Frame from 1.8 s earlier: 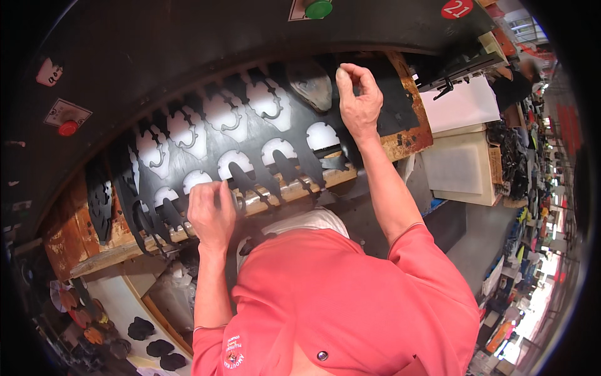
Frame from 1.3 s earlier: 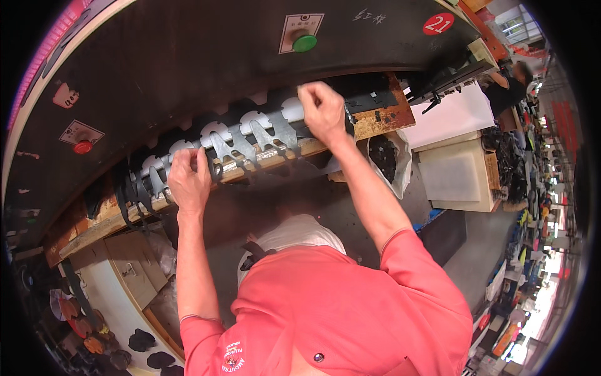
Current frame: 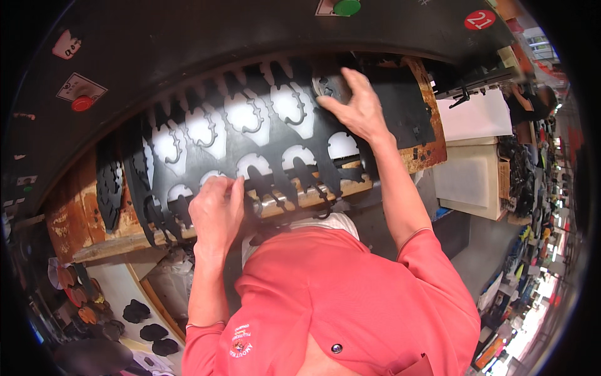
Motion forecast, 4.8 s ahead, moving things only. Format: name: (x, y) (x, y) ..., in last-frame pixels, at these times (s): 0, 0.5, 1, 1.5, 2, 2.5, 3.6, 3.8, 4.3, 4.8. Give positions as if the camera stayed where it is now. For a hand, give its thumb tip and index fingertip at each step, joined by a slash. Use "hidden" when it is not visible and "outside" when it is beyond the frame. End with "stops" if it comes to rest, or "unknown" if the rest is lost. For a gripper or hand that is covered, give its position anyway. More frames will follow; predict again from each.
sole-shaped metal cutting die: (328, 83) (342, 80) (358, 71) (359, 75) (357, 69) (359, 69) (355, 70) (346, 68) (329, 72) (359, 83)
large black rubber sheet: (254, 146) (254, 146) (254, 146) (254, 146) (254, 146) (254, 146) (254, 146) (254, 146) (262, 132) (260, 130)
black rubber sole cutout: hidden hidden hidden (258, 94) (113, 168) (114, 168) (109, 179) stops
left hand: (238, 179)/(232, 187) (307, 120)/(304, 94) (361, 111)/(355, 105) (244, 110)/(246, 110) (112, 195)/(105, 193) (123, 195)/(117, 191) (118, 201)/(103, 198) (108, 197)/(94, 196) (261, 110)/(235, 74) (299, 172)/(267, 121)
right hand: (323, 99)/(343, 70) (338, 92)/(343, 67) (365, 77)/(359, 63) (359, 82)/(359, 64) (350, 84)/(357, 64) (350, 88)/(357, 64) (346, 88)/(353, 64) (336, 88)/(346, 63) (322, 97)/(335, 69) (355, 112)/(364, 84)

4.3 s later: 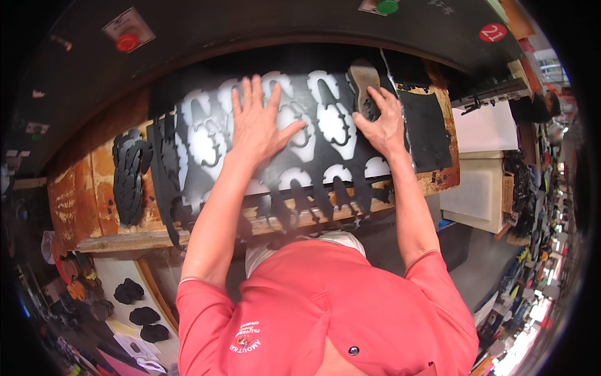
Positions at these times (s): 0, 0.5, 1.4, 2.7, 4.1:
sole-shaped metal cutting die: (365, 91) (393, 102) (391, 119) (402, 133) (334, 103)
left hand: (301, 121)/(277, 81) (331, 186)/(308, 134) (226, 150)/(189, 133) (207, 171)/(193, 152) (203, 174)/(192, 151)
right hand: (358, 116)/(371, 90) (388, 135)/(398, 109) (390, 150)/(395, 123) (398, 164)/(404, 137) (335, 138)/(346, 107)

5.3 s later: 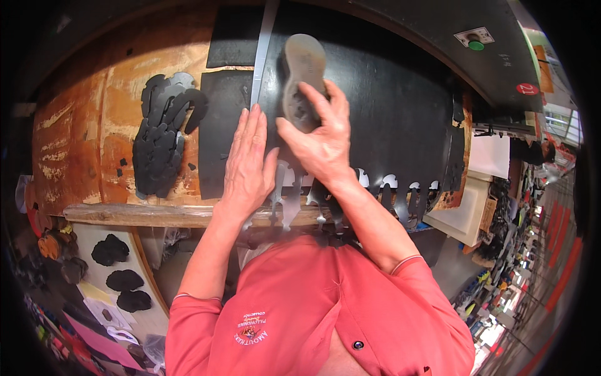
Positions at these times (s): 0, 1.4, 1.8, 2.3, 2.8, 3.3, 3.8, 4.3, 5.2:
sole-shaped metal cutting die: (304, 82) (300, 112) (300, 112) hidden hidden hidden (291, 99) (325, 95) (326, 94)
left hand: (272, 151)/(263, 112) (264, 149)/(255, 116) (245, 173)/(239, 180) (240, 161)/(233, 166) (240, 158)/(231, 163) (251, 164)/(241, 170) (257, 150)/(258, 125) (280, 145)/(269, 125) (195, 144)/(199, 137)
right hand: (283, 121)/(303, 87) (363, 121)/(378, 102) (376, 115)/(383, 103) (465, 142)/(460, 140) (399, 165)/(398, 167) (405, 167)/(402, 168) (270, 124)/(294, 81) (331, 112)/(330, 81) (334, 108)/(327, 81)

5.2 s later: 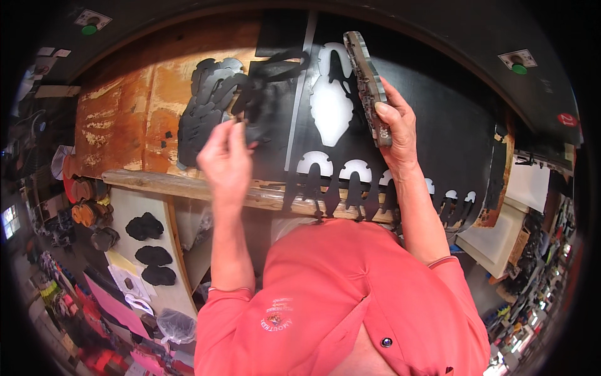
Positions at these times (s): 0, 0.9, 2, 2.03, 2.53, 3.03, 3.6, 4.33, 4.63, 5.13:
sole-shaped metal cutting die: (367, 88) (392, 95) (374, 108) (373, 108) hidden hidden (371, 119) (396, 96) (406, 102) (411, 103)
black rubber sole cutout: (258, 92) (213, 111) stops
left hand: (239, 125)/(243, 119) (349, 141)/(337, 104) (338, 188)/(331, 191) (336, 186)/(329, 190) (328, 172)/(318, 176) (334, 179)/(328, 180) (337, 187)/(327, 187) (339, 134)/(344, 117) (391, 129)/(377, 114) (357, 97)/(359, 98)
right hand: (375, 104)/(371, 78) (391, 110)/(393, 81) (352, 124)/(382, 92) (353, 124)/(381, 93) (496, 159)/(490, 162) (431, 171)/(432, 178) (434, 177)/(434, 183) (380, 129)/(394, 95) (406, 125)/(406, 96) (416, 122)/(409, 97)

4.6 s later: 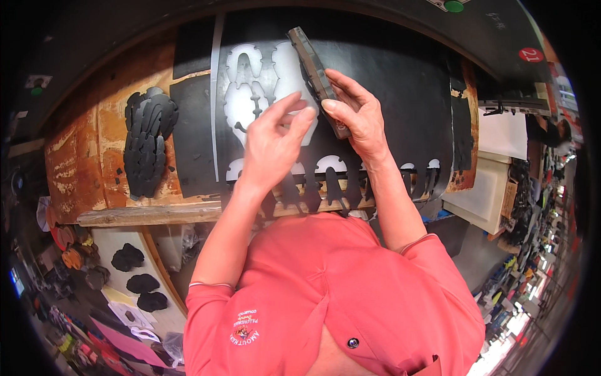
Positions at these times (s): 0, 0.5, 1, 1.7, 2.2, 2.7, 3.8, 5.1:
sole-shaped metal cutting die: (318, 82) (326, 81) (324, 81) (331, 81) (335, 84) (326, 83) hidden (335, 78)
black rubber sole cutout: hidden (289, 95) (163, 133) (150, 142) stops
left hand: (309, 114)/(296, 102) (270, 92)/(276, 91) (153, 141)/(156, 133) (277, 129)/(257, 96) (266, 135)/(245, 100) (273, 169)/(269, 154) (286, 167)/(275, 172) (297, 139)/(298, 115)
right hand: (324, 105)/(326, 74) (336, 98)/(330, 75) (340, 99)/(333, 73) (342, 101)/(339, 74) (324, 121)/(337, 89) (317, 120)/(330, 85) (378, 147)/(380, 149) (328, 114)/(340, 77)

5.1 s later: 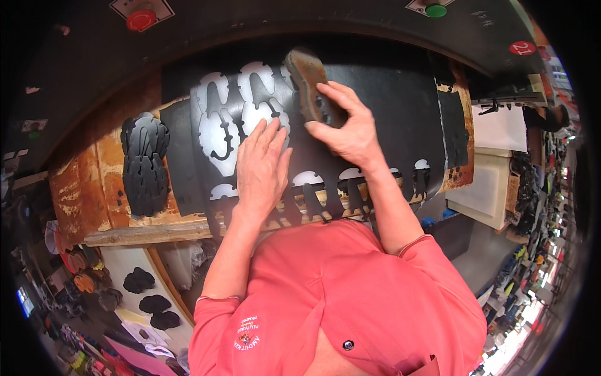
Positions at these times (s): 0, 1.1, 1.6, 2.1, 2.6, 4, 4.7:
sole-shaped metal cutting die: (315, 89) (344, 92) (342, 93) (340, 92) (338, 93) (324, 93) (332, 115)
large black rubber sheet: (319, 141) (319, 141) (319, 141) (319, 141) (319, 141) (309, 150) (322, 154)
black rubber sole cutout: hidden (290, 102) (228, 91) (135, 149) (148, 153) (142, 167) (142, 167)
left hand: (285, 153)/(282, 130) (265, 80)/(277, 96) (185, 60)/(204, 69) (109, 128)/(116, 127) (144, 138)/(139, 130) (305, 147)/(299, 118) (295, 192)/(291, 200)
right hand: (312, 126)/(320, 88) (356, 110)/(346, 80) (355, 114)/(344, 83) (357, 112)/(346, 81) (352, 115)/(345, 82) (317, 126)/(328, 91) (368, 116)/(376, 103)

